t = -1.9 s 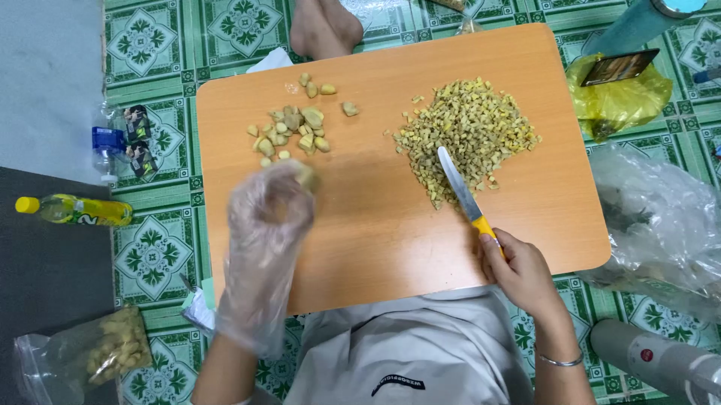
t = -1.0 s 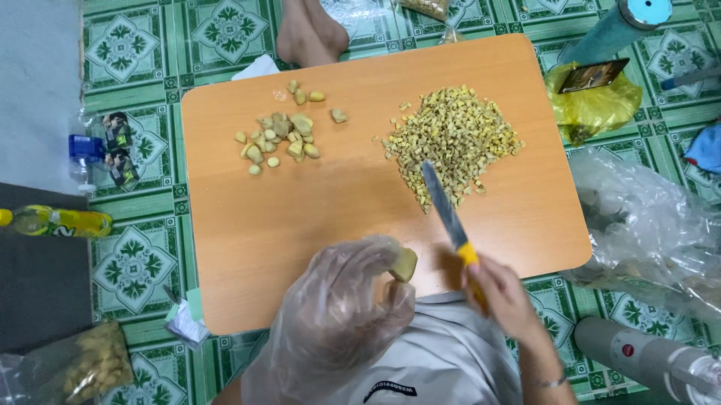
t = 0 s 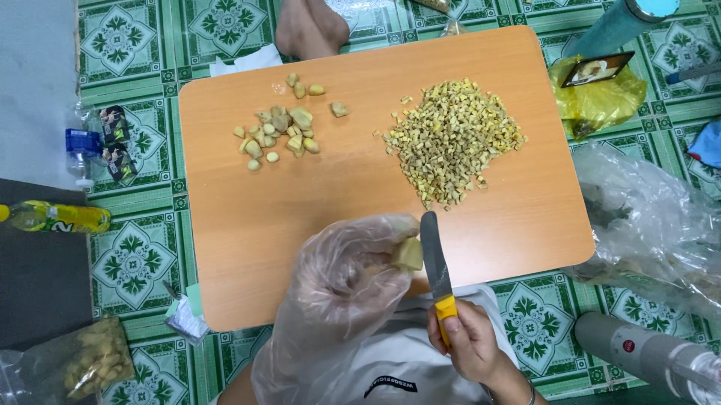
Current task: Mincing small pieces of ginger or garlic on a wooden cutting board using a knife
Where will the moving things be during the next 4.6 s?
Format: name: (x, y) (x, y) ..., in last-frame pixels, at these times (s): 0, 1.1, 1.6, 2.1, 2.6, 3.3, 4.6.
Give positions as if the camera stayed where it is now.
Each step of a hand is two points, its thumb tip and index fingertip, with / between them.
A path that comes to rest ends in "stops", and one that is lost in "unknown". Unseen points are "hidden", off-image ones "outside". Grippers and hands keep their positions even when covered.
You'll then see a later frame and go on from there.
knife with yellow handle: (439, 279) (415, 236) (418, 210) (416, 208) (419, 210) (503, 236) (385, 238)
large peeled ginger chunk: (409, 254) (347, 215) stops
left hand: (401, 285)/(400, 230) (346, 236)/(346, 217) (354, 227)/(348, 205) (353, 225)/(350, 206) (355, 224)/(348, 209) (356, 224)/(350, 207) (348, 230)/(344, 212)
right hand: (447, 316)/(432, 331) (431, 281)/(428, 278) (438, 243)/(425, 253) (435, 242)/(420, 243) (436, 244)/(424, 249) (467, 257)/(449, 249) (406, 270)/(413, 263)

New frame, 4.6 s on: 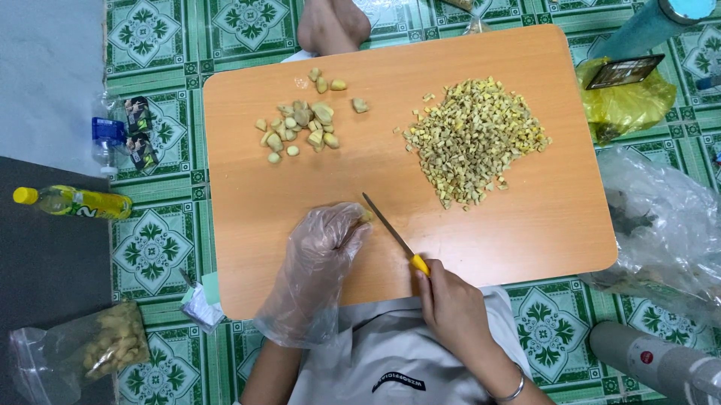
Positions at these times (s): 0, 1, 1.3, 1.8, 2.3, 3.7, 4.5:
knife with yellow handle: (400, 240) (397, 242) (393, 238) (385, 224) (400, 248) (384, 222) (402, 247)
right hand: (420, 273)/(427, 266) (415, 275)/(428, 262) (411, 273)/(432, 273) (399, 254)/(416, 239) (414, 282)/(436, 267) (397, 252)/(412, 239) (420, 288)/(434, 270)

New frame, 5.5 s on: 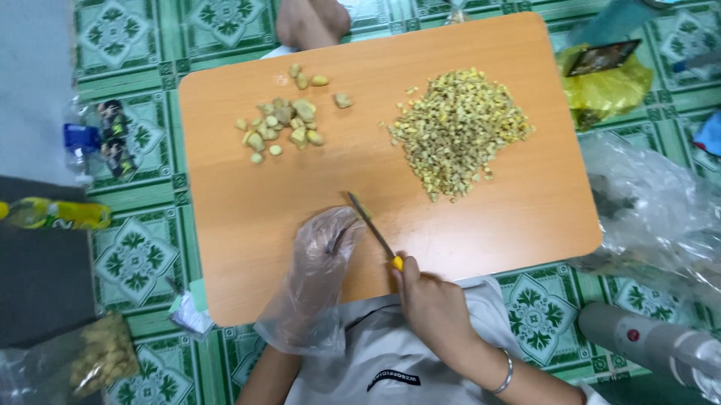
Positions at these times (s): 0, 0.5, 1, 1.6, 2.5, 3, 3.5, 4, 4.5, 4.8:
right hand: (396, 271)/(407, 254) (401, 286)/(414, 266) (388, 272)/(405, 255) (387, 271)/(405, 262) (398, 271)/(406, 255) stops

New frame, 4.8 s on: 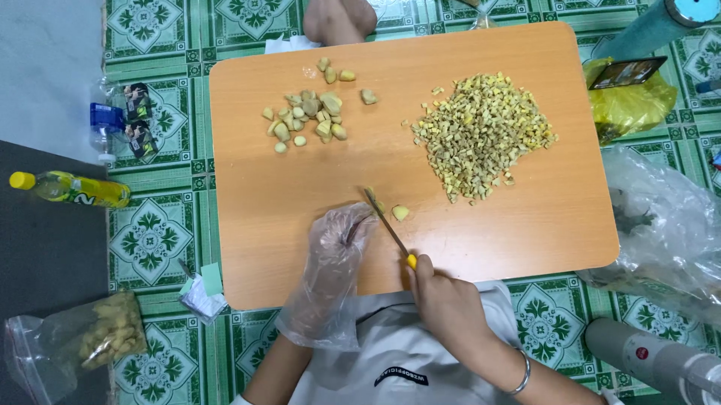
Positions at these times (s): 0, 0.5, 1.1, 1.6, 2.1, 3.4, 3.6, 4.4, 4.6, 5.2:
knife with yellow handle: (393, 234) (391, 233) (383, 223) (387, 233) (397, 252) (438, 229) (433, 236) (403, 257) (404, 257) (395, 261)
large peeled ginger chunk: (373, 213) (372, 212) (373, 212) (374, 211) (374, 211) (390, 210) (389, 219) (369, 223) stops
left hand: (374, 225)/(369, 211) (376, 226)/(371, 211) (376, 229)/(376, 210) (377, 227)/(373, 209) (377, 221)/(374, 208) (388, 214)/(397, 203) (386, 222)/(391, 206) (370, 236)/(374, 210) (366, 229)/(371, 209) (364, 231)/(366, 208)
right hand: (411, 272)/(422, 254) (409, 271)/(419, 255) (398, 261)/(409, 247) (400, 272)/(412, 257) (410, 290)/(427, 284) (450, 269)/(455, 272) (446, 274)/(452, 275) (425, 294)/(432, 274) (424, 294)/(431, 274) (414, 302)/(423, 283)

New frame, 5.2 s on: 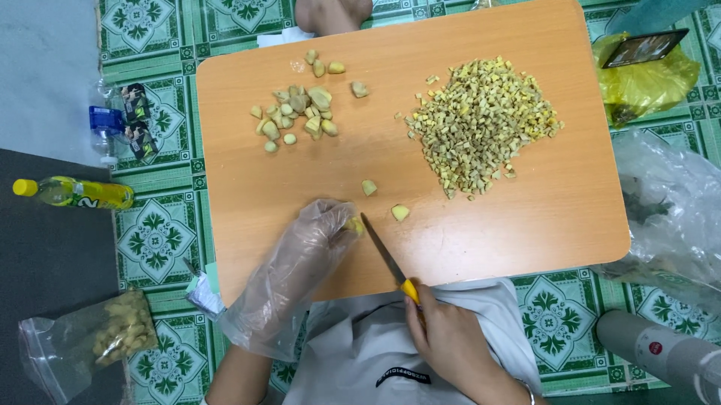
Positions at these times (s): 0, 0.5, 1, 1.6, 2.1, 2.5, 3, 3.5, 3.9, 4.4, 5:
knife with yellow handle: (391, 261) (395, 266) (407, 250) (388, 258) (388, 250) (382, 254) (391, 249) (392, 248) (387, 248) stops
right hand: (410, 304)/(421, 283) (415, 305)/(422, 281) (428, 291)/(439, 274) (408, 296)/(418, 276) (407, 295)/(415, 274) (403, 296)/(411, 277) (413, 291)/(423, 268) (414, 293)/(421, 275) (408, 294)/(415, 275) (409, 293)/(417, 281) (398, 283)/(414, 279)

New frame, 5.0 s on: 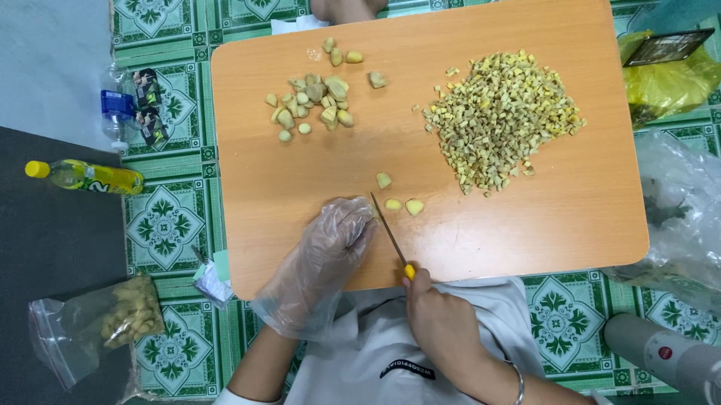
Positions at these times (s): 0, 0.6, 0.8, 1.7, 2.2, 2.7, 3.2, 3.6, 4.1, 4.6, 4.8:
left hand: (372, 228)/(372, 215) (369, 233)/(373, 217) (371, 232)/(371, 214) (366, 232)/(370, 216) (365, 232)/(372, 212) (363, 235)/(374, 213) (367, 236)/(374, 216) (367, 235)/(371, 218) (362, 233)/(358, 213) (336, 215)/(368, 181) (346, 218)/(372, 183)
right hand: (408, 280)/(424, 276) (416, 281)/(428, 265) (412, 279)/(423, 261) (404, 278)/(422, 272) (412, 285)/(432, 270) (405, 280)/(421, 267) (396, 270)/(414, 266) (400, 281)/(424, 278) (404, 275)/(416, 257) (398, 272)/(411, 258) (397, 271)/(412, 259)

